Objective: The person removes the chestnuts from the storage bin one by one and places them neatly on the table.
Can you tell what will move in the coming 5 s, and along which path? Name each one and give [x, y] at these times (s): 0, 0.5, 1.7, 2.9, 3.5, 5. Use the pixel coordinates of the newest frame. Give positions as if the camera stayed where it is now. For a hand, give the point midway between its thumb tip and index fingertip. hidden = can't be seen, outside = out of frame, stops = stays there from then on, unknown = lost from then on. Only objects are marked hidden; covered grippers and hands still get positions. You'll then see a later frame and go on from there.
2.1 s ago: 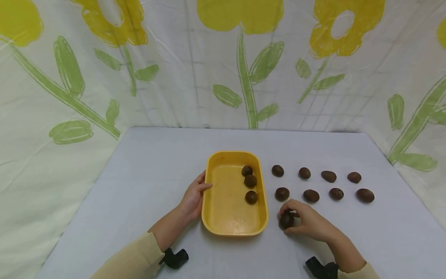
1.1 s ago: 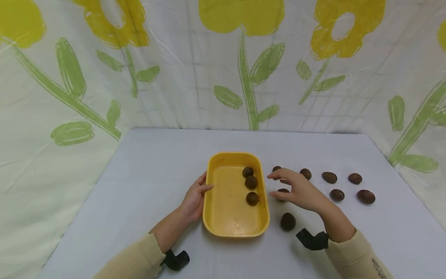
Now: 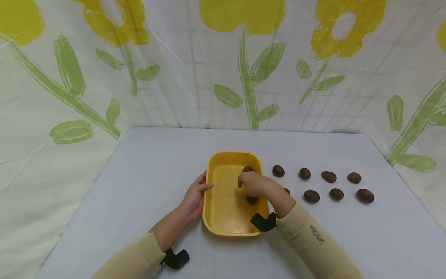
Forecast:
dark brown chestnut: [252, 199] [239, 196] [230, 185] [300, 190] [320, 213] [321, 223]
right hand: [238, 191] [237, 193] [225, 188] [296, 191] [315, 214] [295, 174]

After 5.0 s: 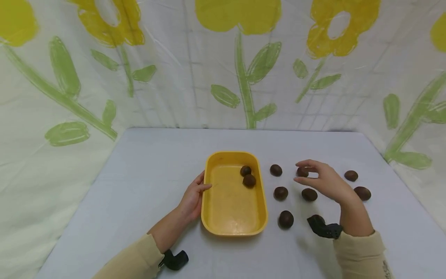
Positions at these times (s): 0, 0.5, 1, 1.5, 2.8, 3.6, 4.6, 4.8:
dark brown chestnut: [249, 181] [249, 181] [249, 181] [235, 183] [241, 179] [270, 179] [340, 205] [348, 213]
right hand: [292, 173] [247, 167] [238, 176] [231, 188] [233, 180] [262, 179] [335, 205] [341, 212]

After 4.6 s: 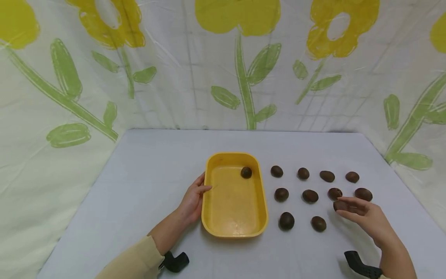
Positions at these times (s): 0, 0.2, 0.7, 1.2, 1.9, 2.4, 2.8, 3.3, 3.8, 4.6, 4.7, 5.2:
dark brown chestnut: [341, 206] [348, 214] [346, 220] stops
dark brown chestnut: [246, 173] [246, 173] [246, 173] [246, 173] [246, 173] [246, 173] [246, 173] [246, 173] [231, 181] [221, 181] [225, 181] [263, 176]
right hand: [336, 206] [342, 213] [339, 218] [342, 215] [344, 195] [293, 164] [254, 157] [236, 166] [230, 184] [216, 185] [220, 184] [257, 177]

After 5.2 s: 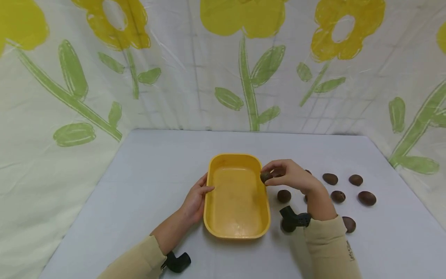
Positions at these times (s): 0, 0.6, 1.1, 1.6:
dark brown chestnut: [266, 177] [318, 186] [353, 204] [379, 218]
right hand: [260, 178] [313, 186] [348, 203] [372, 217]

